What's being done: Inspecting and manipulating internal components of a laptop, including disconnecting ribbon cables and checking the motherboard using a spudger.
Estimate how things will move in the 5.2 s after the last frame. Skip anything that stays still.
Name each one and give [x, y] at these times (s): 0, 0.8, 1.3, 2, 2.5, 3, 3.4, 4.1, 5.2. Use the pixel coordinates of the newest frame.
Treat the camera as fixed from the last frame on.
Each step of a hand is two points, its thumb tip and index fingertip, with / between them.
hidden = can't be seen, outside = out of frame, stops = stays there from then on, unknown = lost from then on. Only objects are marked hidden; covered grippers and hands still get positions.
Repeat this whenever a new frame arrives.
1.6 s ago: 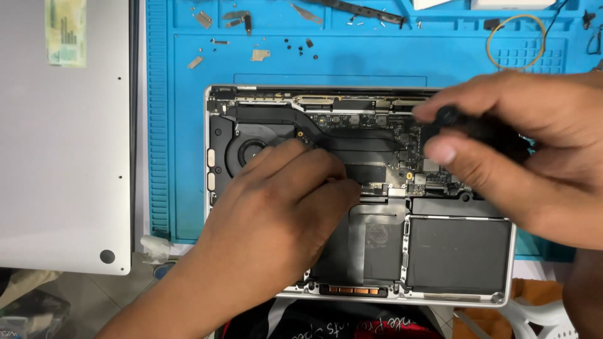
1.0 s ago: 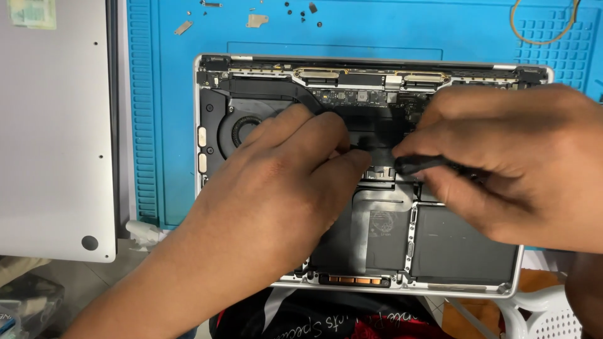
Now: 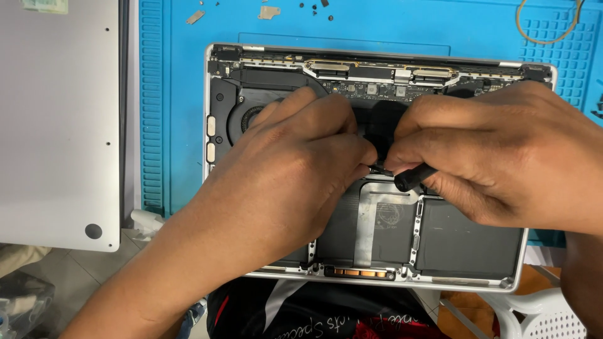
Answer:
black precision screwdriver: [419, 175] [417, 181] [425, 185] [412, 181] [406, 173] [407, 169] [407, 168] [424, 170] [554, 214]
left hand: [364, 163]/[369, 161] [363, 167]/[374, 158] [363, 168]/[372, 162] [367, 167]/[372, 162] [367, 162]/[365, 169] [368, 163]/[370, 173] [368, 165]/[373, 177] [371, 165]/[371, 183] [362, 165]/[350, 190]
right hand: [434, 165]/[397, 161] [424, 166]/[396, 170] [413, 169]/[399, 174] [413, 174]/[393, 163] [431, 167]/[391, 153] [432, 164]/[389, 154] [428, 167]/[389, 152] [431, 163]/[400, 161] [528, 160]/[558, 180]

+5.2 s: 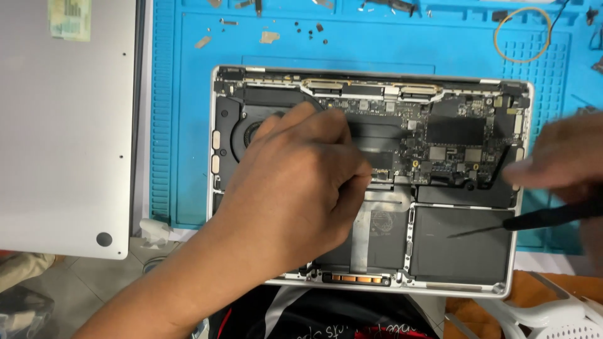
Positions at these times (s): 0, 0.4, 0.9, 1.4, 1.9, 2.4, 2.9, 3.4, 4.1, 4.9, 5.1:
black precision screwdriver: [542, 218] [445, 250] [430, 244] [422, 239] [423, 238] [422, 237] [424, 240] [425, 239] [424, 241] [430, 241] [430, 242]
left hand: [355, 171]/[343, 195] [364, 175]/[355, 186] [368, 165]/[345, 186] [370, 165]/[346, 187] [375, 164]/[358, 176] [374, 171]/[360, 179] [362, 179]/[349, 189] [367, 171]/[354, 185] [366, 175]/[353, 186] [378, 169]/[364, 170] [387, 198]/[378, 169]
right hand: [515, 168]/[543, 186] [432, 244]/[442, 265] [418, 255]/[425, 254] [414, 250]/[422, 250] [415, 251]/[424, 246] [414, 247]/[423, 250] [412, 251]/[420, 248] [413, 245]/[422, 251] [414, 244]/[424, 256] stops

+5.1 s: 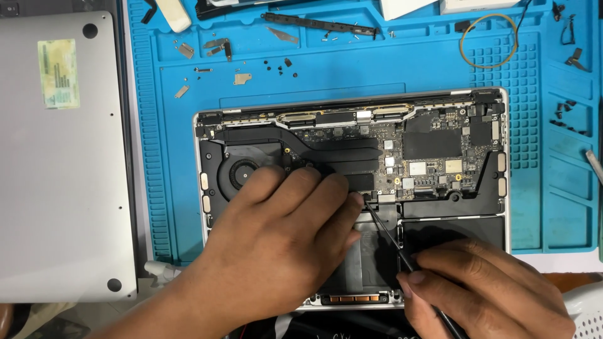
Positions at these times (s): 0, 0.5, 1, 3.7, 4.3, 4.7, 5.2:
black precision screwdriver: [411, 266] [414, 267] [410, 266] outside outside outside [522, 68]
left hand: [364, 228]/[354, 198] [356, 233]/[352, 201] [357, 232]/[358, 199] [213, 224]/[216, 199] [216, 219]/[221, 195] [223, 214]/[224, 191] [230, 209]/[228, 191]
right hand: [394, 267]/[405, 283] [399, 274]/[406, 285] [399, 267]/[406, 280] outside/[543, 12] outside outside [488, 118]/[523, 106]

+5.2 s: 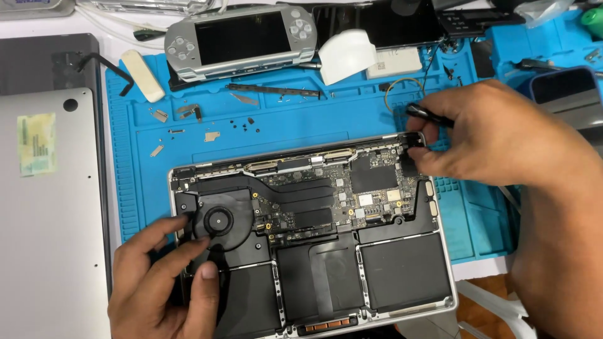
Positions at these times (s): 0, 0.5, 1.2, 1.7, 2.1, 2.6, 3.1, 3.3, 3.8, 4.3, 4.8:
black precision screwdriver: [435, 118] [442, 122] [445, 134] [465, 240] [450, 246] [442, 248] [415, 253] [415, 251] [410, 207] [367, 181] [368, 188]
left hand: [207, 259]/[204, 241] [206, 259]/[205, 241] [207, 259]/[204, 239] [213, 257]/[208, 240] [215, 254]/[210, 238] [215, 255]/[210, 237] [214, 259]/[212, 240] [211, 262]/[208, 241] [198, 271]/[198, 250] [188, 278]/[192, 257] [193, 276]/[199, 256]
right hand: [419, 156]/[442, 146] [422, 155]/[455, 152] [428, 190]/[412, 139] [455, 237]/[436, 219] [427, 234]/[425, 215] [435, 243]/[420, 212] [419, 251]/[396, 217] [416, 251]/[395, 215] [394, 196]/[376, 163] [357, 185]/[324, 152] [348, 182]/[320, 160]

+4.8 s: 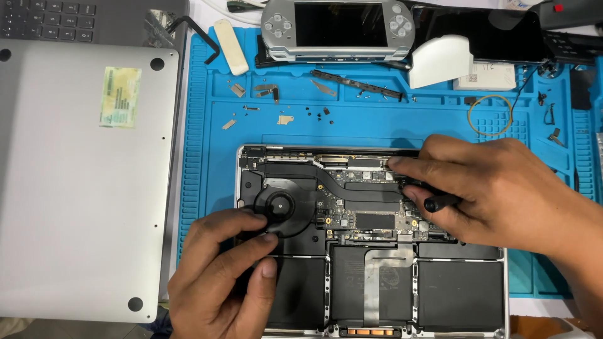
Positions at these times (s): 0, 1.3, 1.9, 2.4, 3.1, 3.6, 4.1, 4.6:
black precision screwdriver: [443, 202] [423, 160] [417, 161] [416, 207] [403, 194] [448, 190] [478, 178] [465, 182]
left hand: [268, 258]/[272, 239] [271, 253]/[275, 237] [274, 252]/[275, 233] [274, 251]/[276, 232] [278, 251]/[279, 233] [345, 236]/[343, 205] [409, 214]/[395, 166] [403, 210]/[395, 160]
right hand: [421, 192]/[394, 163] [402, 172]/[397, 180] [399, 174]/[394, 171] [430, 205]/[398, 170] [418, 196]/[393, 163] [433, 180]/[409, 158] [466, 161]/[442, 141] [455, 164]/[432, 147]

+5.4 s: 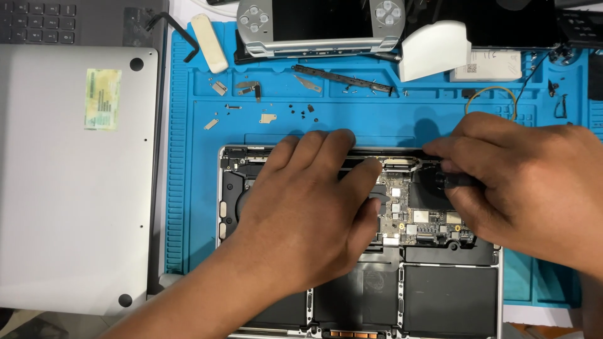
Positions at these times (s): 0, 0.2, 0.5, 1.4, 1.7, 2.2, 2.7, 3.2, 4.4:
black precision screwdriver: [462, 180] [458, 183] [457, 183] [459, 178] [460, 179] [464, 179] [475, 210] [483, 248] [425, 177]
small narrow metal bracket: [233, 107] [233, 107] [233, 107] [229, 109] hidden hidden hidden [403, 202] [380, 170]
left hand: [375, 207]/[372, 166] [385, 209]/[374, 158] [387, 210]/[369, 164] [213, 105]/[216, 107] [212, 104]/[215, 123] [227, 105]/[224, 104] [282, 149]/[275, 119] [402, 209]/[386, 186] [344, 209]/[369, 164]
right hand: [456, 174]/[432, 145] [456, 173]/[429, 146] [453, 176]/[429, 145] [460, 176]/[432, 143] [459, 176]/[433, 142] [463, 176]/[431, 143] [429, 191]/[415, 157] [414, 220]/[416, 205] [396, 180]/[383, 170]

